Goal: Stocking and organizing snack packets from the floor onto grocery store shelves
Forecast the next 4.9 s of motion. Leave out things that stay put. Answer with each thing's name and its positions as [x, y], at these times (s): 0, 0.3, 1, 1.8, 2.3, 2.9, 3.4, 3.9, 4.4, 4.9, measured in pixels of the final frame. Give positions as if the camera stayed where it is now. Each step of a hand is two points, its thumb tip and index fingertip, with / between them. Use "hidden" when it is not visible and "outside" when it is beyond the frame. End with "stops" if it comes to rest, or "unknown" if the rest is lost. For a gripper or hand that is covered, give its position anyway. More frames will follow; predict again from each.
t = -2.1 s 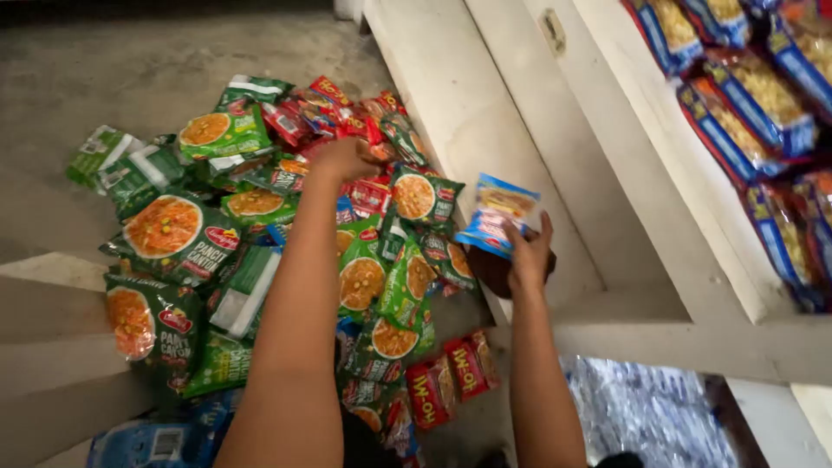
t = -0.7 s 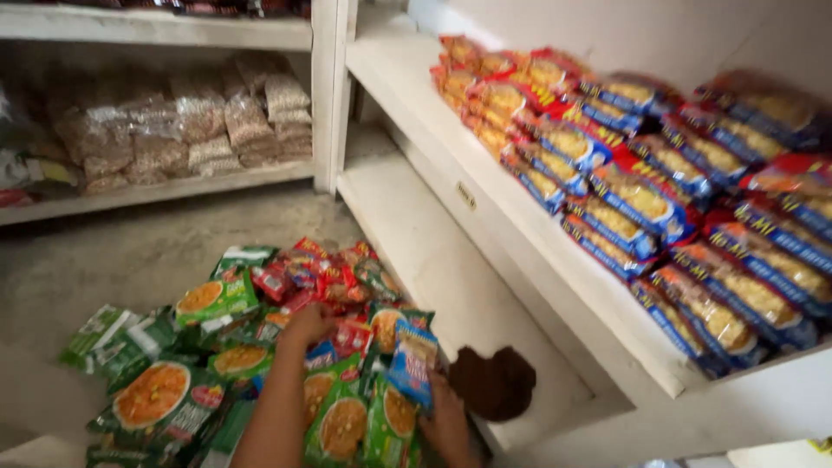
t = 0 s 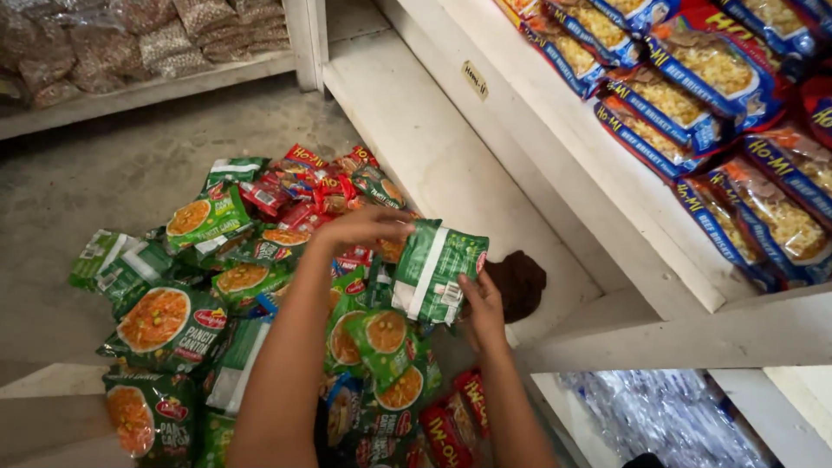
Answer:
dark green pancit canton packet: [439, 270] [437, 266] [430, 275] [453, 236] [374, 182] [438, 197] [448, 232] [519, 261] [511, 278] [489, 252]
brown cloth: [517, 285] [517, 285] [517, 285] [497, 278] [467, 258] [435, 287] [400, 298] [400, 298] [400, 298] [406, 288]
left hand: [410, 229]/[410, 219] [429, 242]/[427, 233] [445, 252]/[442, 246] [429, 210]/[431, 205] [357, 161]/[349, 160] [421, 163]/[423, 166] [427, 204]/[429, 200] [386, 186]/[382, 178] [385, 206]/[383, 199] [405, 295]/[408, 277]
right hand: [462, 280]/[468, 260] [451, 278]/[451, 273] [466, 281]/[474, 255] [496, 258]/[519, 247] [475, 250]/[492, 242] [450, 265]/[454, 252] [478, 263]/[488, 247] [532, 274]/[562, 269] [491, 290]/[505, 272] [500, 275]/[505, 266]

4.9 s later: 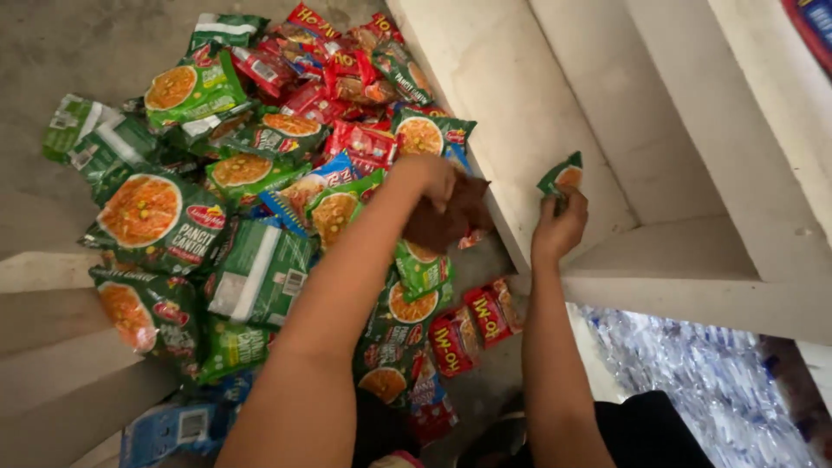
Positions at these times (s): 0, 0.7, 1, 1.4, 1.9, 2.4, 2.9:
dark green pancit canton packet: [563, 179] [431, 233] [431, 233] [431, 233] [431, 233] [431, 233] hidden
brown cloth: [446, 214] [348, 165] [335, 194] stops
red Ho-Mi noodle packet: [472, 238] [472, 238] [500, 227] [736, 188] [672, 260] [800, 321] [662, 204]
left hand: [437, 211]/[441, 190] [366, 114]/[353, 97] [414, 134]/[409, 114] [547, 219]/[571, 126] [569, 180]/[561, 149] [573, 184]/[572, 156] [566, 97]/[564, 89]
right hand: [552, 196]/[560, 187] [473, 243]/[492, 223] [489, 241]/[501, 233] [576, 183]/[544, 165] [618, 184]/[630, 175] [665, 198]/[678, 201] [596, 196]/[606, 167]

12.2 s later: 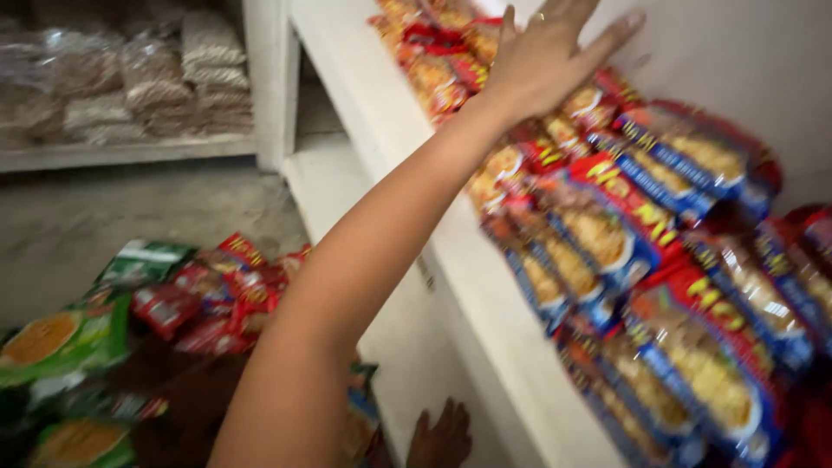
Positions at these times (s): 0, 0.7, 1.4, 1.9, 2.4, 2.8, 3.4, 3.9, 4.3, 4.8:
left hand: [624, 42]/outside outside/[281, 443] outside outside outside/[276, 446] outside/[287, 438] outside outside/[274, 449] [274, 467]/[275, 466] [323, 467]/[308, 430]
right hand: [425, 412]/[451, 401] [379, 439]/[385, 424] outside outside outside outside outside outside outside outside

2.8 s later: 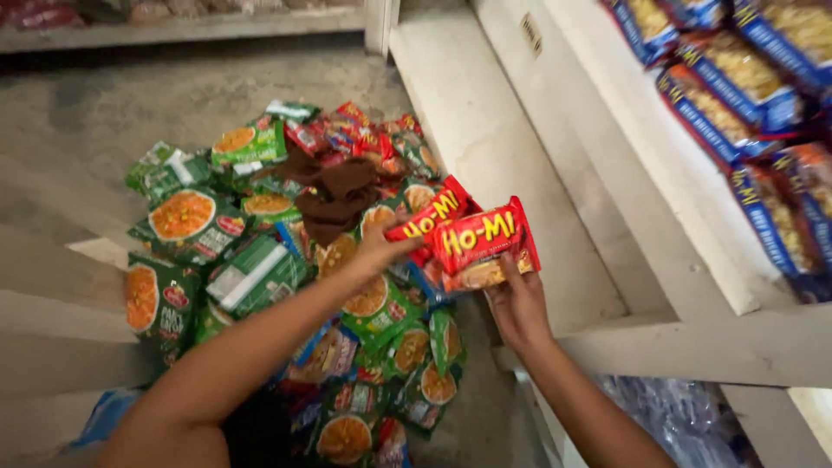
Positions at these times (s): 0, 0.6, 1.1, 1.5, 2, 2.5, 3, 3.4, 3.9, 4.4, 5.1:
red Ho-Mi noodle packet: [432, 218] [442, 234] [517, 326] [505, 331] [523, 321] [530, 318] [522, 311] [504, 314] [604, 182] [740, 2] outside
red Ho-Mi noodle packet: [485, 246] [469, 243] [455, 240] [464, 249] [483, 218] [485, 212] [516, 157] [529, 154] outside outside outside
left hand: [422, 244]/[416, 223] [451, 241]/[437, 235] [430, 219]/[419, 202] [426, 197]/[423, 205] [456, 211]/[439, 201] [467, 211]/[449, 192] [478, 164]/[455, 135] [506, 143]/[490, 124] outside outside outside
right hand: [505, 257]/[508, 245] [484, 253]/[493, 242] [511, 251]/[497, 250] [489, 259]/[484, 254] [529, 243]/[508, 252] [527, 240]/[516, 239] [497, 218]/[493, 220] [501, 211]/[479, 219] [579, 222]/[569, 216] [805, 95]/[756, 86] [683, 49]/[646, 53]

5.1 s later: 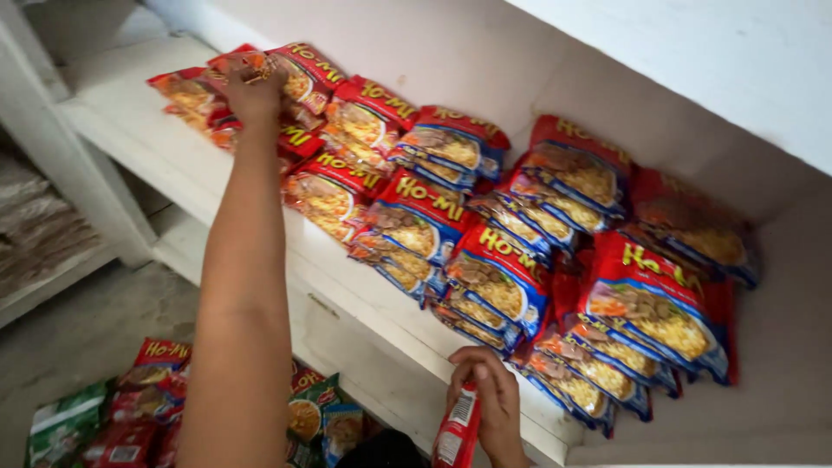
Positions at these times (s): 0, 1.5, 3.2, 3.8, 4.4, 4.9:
red Ho-Mi noodle packet: [458, 429] outside [506, 462] outside [452, 466] [460, 451]
left hand: [280, 72]/[256, 72] outside/[414, 457] [443, 458]/[443, 443] [424, 455]/[430, 454] [397, 437]/[408, 440] [447, 460]/[451, 446]
right hand: [478, 366]/[453, 359] [452, 455]/[452, 428] outside outside [495, 455]/[502, 458] outside

